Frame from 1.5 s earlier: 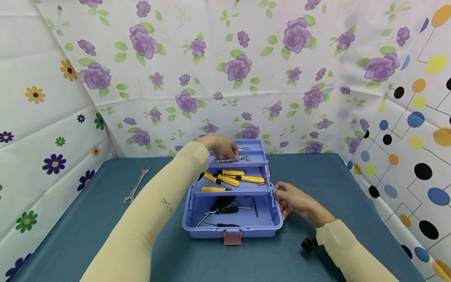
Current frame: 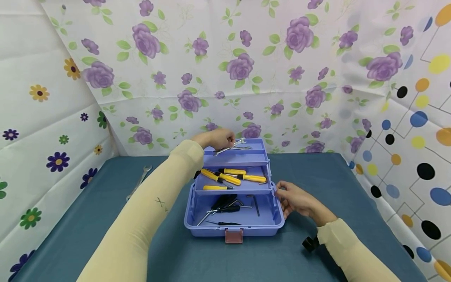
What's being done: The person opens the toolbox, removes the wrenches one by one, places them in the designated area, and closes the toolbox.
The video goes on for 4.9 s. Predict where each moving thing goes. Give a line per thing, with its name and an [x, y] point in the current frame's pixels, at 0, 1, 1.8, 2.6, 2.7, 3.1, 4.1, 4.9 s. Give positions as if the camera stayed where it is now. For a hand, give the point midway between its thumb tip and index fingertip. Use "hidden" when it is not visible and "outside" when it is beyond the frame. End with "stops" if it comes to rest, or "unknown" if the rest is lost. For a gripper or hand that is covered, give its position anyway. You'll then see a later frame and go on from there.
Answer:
small silver wrench: [230, 147] [218, 146] [205, 141] [180, 143] [177, 145] [172, 151] [155, 175] [150, 187]
left hand: [230, 145] [220, 143] [208, 138] [182, 139] [179, 142] [174, 147] [158, 170] [152, 182]

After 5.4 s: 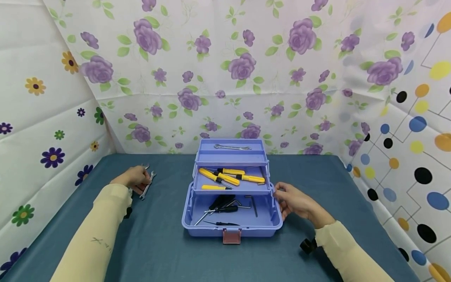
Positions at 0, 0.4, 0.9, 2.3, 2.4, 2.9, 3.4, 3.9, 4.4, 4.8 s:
left hand: [150, 181] [149, 181] [149, 182] [160, 158] [162, 155] [174, 140] [193, 129] [206, 128] [217, 133] [222, 136]

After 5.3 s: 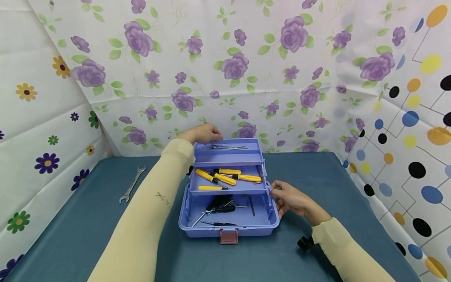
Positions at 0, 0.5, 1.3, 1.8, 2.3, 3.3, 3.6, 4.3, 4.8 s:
medium silver wrench: [228, 147] [228, 147] [228, 147] [228, 147] [229, 148] [228, 149] [228, 147] [226, 143] [223, 139]
left hand: [219, 139] [224, 140] [226, 144] [223, 147] [222, 148] [222, 149] [222, 149] [220, 145] [219, 140]

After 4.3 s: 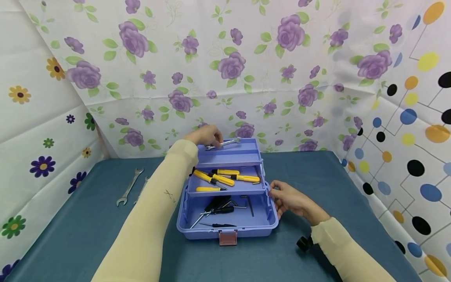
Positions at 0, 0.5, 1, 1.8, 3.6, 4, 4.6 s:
medium silver wrench: [223, 143] [220, 139] [220, 138] [213, 130] [179, 135] [174, 141] [165, 154]
left hand: [218, 146] [217, 140] [216, 138] [208, 133] [178, 137] [172, 143] [165, 156]

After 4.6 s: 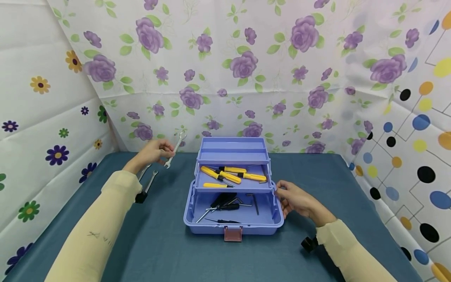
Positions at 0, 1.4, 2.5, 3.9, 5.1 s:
medium silver wrench: [175, 150] [161, 183] stops
left hand: [174, 152] [162, 184] [161, 186] [161, 183] [183, 161]

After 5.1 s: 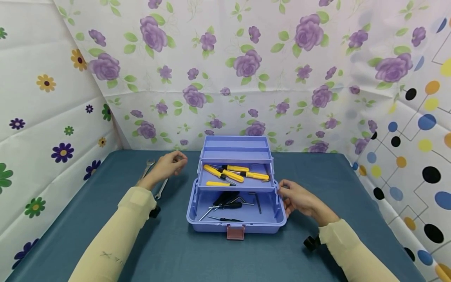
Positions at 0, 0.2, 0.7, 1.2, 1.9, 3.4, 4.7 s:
left hand: [186, 160] [189, 156] [192, 154] [194, 154] [195, 153] [198, 152] [198, 141]
right hand: [273, 190] [273, 190] [276, 180] [276, 165] [275, 157] [266, 156] [268, 142]

